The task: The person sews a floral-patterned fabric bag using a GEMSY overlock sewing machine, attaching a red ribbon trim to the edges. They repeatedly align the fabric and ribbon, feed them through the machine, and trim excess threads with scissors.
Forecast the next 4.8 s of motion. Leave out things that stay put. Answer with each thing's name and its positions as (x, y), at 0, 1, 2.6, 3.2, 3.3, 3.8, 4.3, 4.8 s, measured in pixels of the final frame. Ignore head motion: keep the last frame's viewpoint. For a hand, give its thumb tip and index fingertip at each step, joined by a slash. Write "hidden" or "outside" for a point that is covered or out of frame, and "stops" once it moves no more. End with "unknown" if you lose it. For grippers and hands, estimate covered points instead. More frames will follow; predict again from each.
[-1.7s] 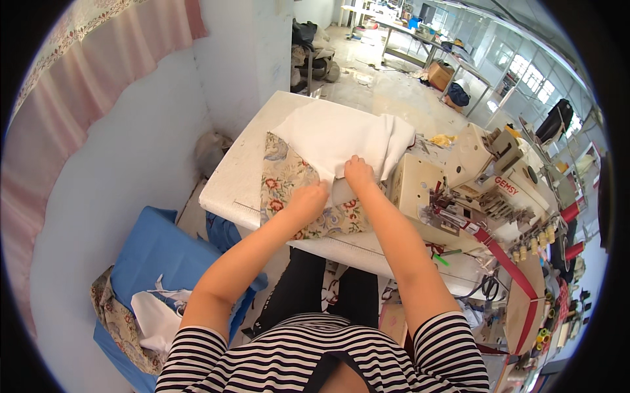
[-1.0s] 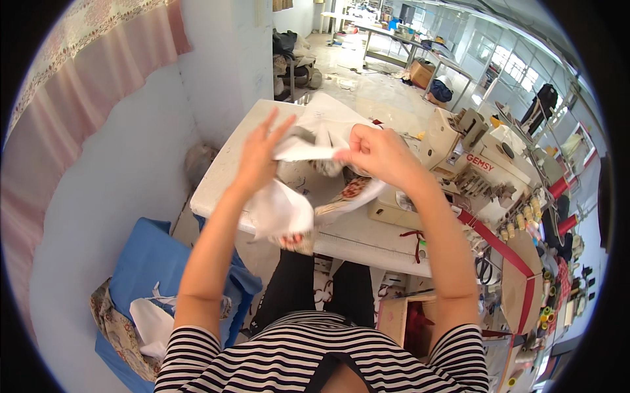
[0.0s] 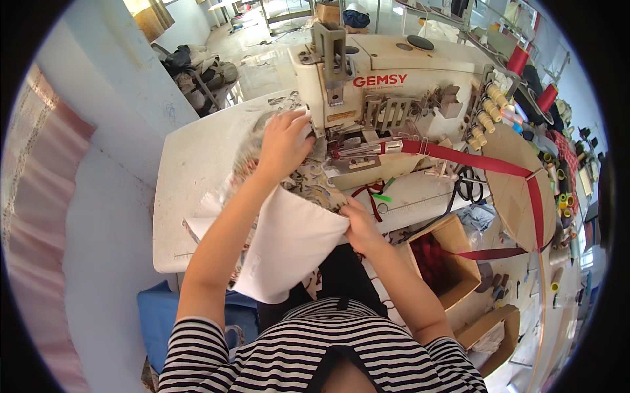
floral fabric piece with white lining: (281, 211) (303, 203) (302, 200) (314, 203) (300, 210) (261, 180) (274, 180) (267, 184)
long red ribbon: (477, 161) (477, 161) (477, 161) (477, 161) (477, 161) (477, 161) (491, 168) (480, 180)
left hand: (301, 135)/(304, 123) (322, 163)/(324, 156) (296, 158)/(302, 142) (342, 271)/(347, 260) (359, 304)/(379, 283) (218, 206)/(216, 190) (227, 253)/(239, 252) (278, 217)/(295, 211)
right hand: (335, 212)/(322, 195) (359, 181)/(343, 190) (346, 211)/(332, 215) (345, 215)/(344, 217) (347, 227)/(349, 230) (338, 224)/(321, 218) (530, 176)/(528, 165) (398, 213)/(394, 187)

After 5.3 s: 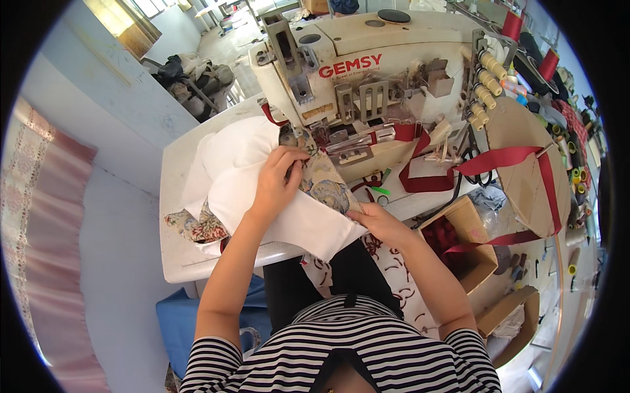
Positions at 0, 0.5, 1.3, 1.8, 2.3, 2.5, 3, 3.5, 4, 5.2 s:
floral fabric piece with white lining: (266, 189) (258, 177) (257, 193) (257, 205) (267, 213) (270, 212) (263, 204) (260, 201) (258, 199) (262, 207)
left hand: (297, 163)/(305, 158) (296, 158)/(288, 160) (299, 172)/(298, 162) (335, 265)/(329, 258) (313, 186)/(322, 174) (309, 172)/(316, 163) (309, 217)/(292, 217) (314, 199)/(317, 176) (300, 172)/(302, 157) (318, 235)/(306, 232)
right hand: (346, 211)/(338, 219) (327, 190)/(319, 198) (327, 198)/(315, 202) (323, 206)/(310, 205) (337, 218)/(322, 211) (338, 209)/(323, 204) (341, 200)/(344, 204) (346, 222)/(334, 220) (332, 195)/(322, 198) (442, 177)/(445, 170)

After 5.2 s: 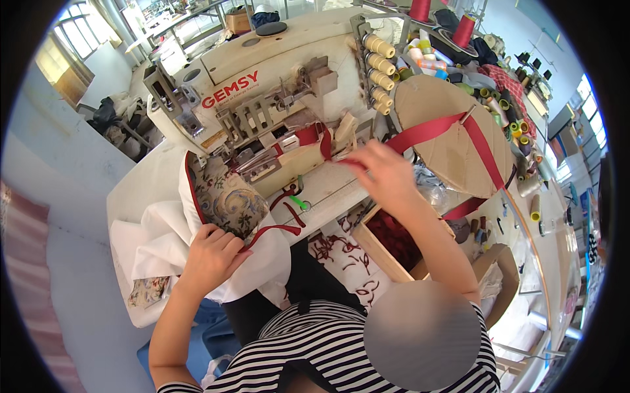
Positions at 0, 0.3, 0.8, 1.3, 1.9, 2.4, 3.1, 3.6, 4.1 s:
floral fabric piece with white lining: (197, 236) (197, 236) (192, 238) (188, 234) (183, 230) (189, 227) (191, 232) (180, 235) (182, 237)
long red ribbon: (408, 139) (412, 122) (397, 141) stops
black-handled scissors: (397, 149) (397, 149) (397, 149) (397, 149) (397, 149) (397, 149) (397, 149) (413, 164) (310, 243)
left hand: (249, 252)/(236, 251) (253, 253)/(242, 251) (242, 213)/(239, 202) (217, 183)/(217, 172) (241, 202)/(243, 190) (221, 195)/(216, 189) (252, 221)/(252, 209) (261, 216)/(257, 209) (264, 220)/(262, 211)
right hand: (359, 170)/(360, 162) (432, 129)/(430, 113) (265, 218)/(262, 223) (259, 204)/(248, 207) (255, 199)/(248, 210) (251, 194)/(249, 208) (403, 182)/(405, 177) (409, 168)/(410, 172) (321, 261)/(322, 242)

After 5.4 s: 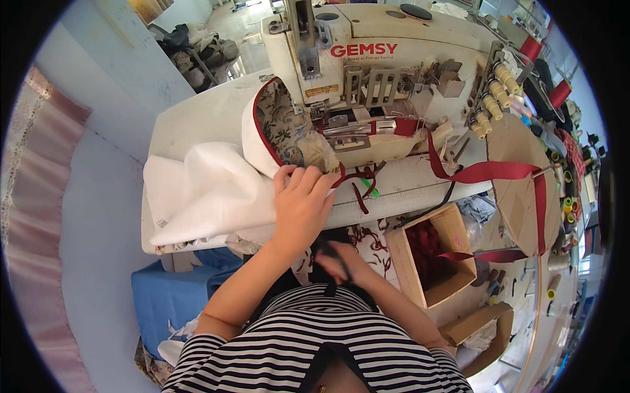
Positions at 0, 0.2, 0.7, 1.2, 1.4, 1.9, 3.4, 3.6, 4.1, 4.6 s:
floral fabric piece with white lining: (234, 179) (230, 180) (228, 174) (224, 173) (219, 179) (218, 179) (221, 171) (216, 178) (204, 183) (215, 171)
black-handled scissors: (329, 257) (304, 271) (295, 261) (318, 253) (360, 240) (353, 190) (343, 202) (327, 196) (312, 152) (406, 276)
left hand: (328, 193)/(334, 179) (330, 196)/(335, 185) (320, 172)/(325, 161) (308, 158)/(317, 146) (309, 161)/(317, 147) (302, 121)/(298, 119) (291, 84)/(283, 83) (280, 86)/(273, 86) (254, 97)/(247, 95) (176, 172)/(181, 158)
right hand: (316, 257)/(319, 260) (276, 266)/(285, 272) (284, 268)/(285, 270) (320, 273)/(322, 264) (355, 252)/(363, 239) (364, 211)/(374, 196) (339, 217)/(340, 218) (324, 210)/(322, 213) (305, 157)/(297, 172) (399, 257)/(400, 256)

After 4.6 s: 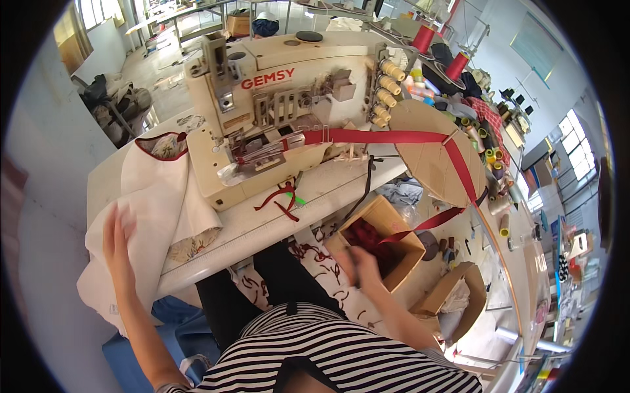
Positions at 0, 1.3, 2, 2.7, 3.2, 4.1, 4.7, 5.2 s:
floral fabric piece with white lining: (153, 216) (135, 245) (137, 314) (203, 262) (207, 246) (226, 244) stops
black-handled scissors: (353, 265) (382, 155) stops
dark red trim scrap: (285, 208) (285, 208) (285, 208) (289, 194) (281, 209) stops
left hand: (118, 223)/(119, 209) (140, 327)/(141, 311) unknown
right hand: (341, 251)/(342, 251) (164, 317)/(140, 306) (203, 309)/(194, 300) (267, 214)/(260, 198) (241, 240)/(240, 245) (258, 210)/(268, 226) (254, 183)/(260, 202) (252, 182)/(255, 200)

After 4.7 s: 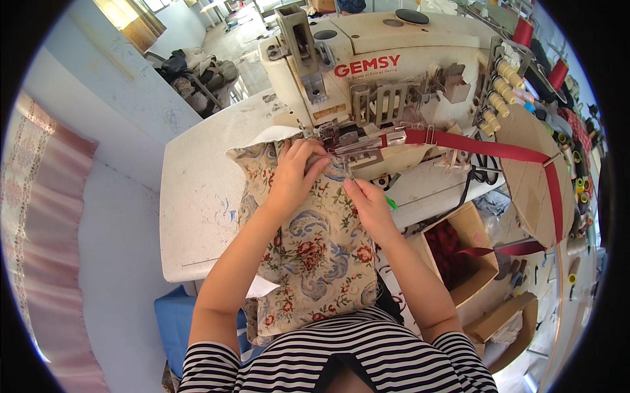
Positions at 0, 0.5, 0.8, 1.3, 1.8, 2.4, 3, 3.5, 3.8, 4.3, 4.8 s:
floral fabric piece with white lining: (307, 236) (308, 238) (308, 239) (306, 235) (302, 229) (296, 219) (275, 232) (293, 231) (294, 228) (295, 220) (293, 217)
left hand: (326, 162)/(324, 156) (319, 158)/(317, 152) (318, 156)/(315, 151) (321, 163)/(322, 154) (309, 146)/(311, 139) (287, 133)/(287, 122) (166, 203)/(162, 189) (314, 128)/(305, 122) (315, 132)/(303, 121) (295, 123)/(298, 108) (284, 99)/(281, 92)
right hand: (346, 180)/(349, 200) (344, 179)/(344, 197) (341, 178)/(348, 198) (351, 264)/(347, 269) (351, 266)/(340, 268) (347, 261)/(339, 265) (341, 323)/(328, 310) (367, 313)/(364, 312) (370, 315)/(368, 322) (364, 301)/(355, 301) (357, 276)/(347, 277)

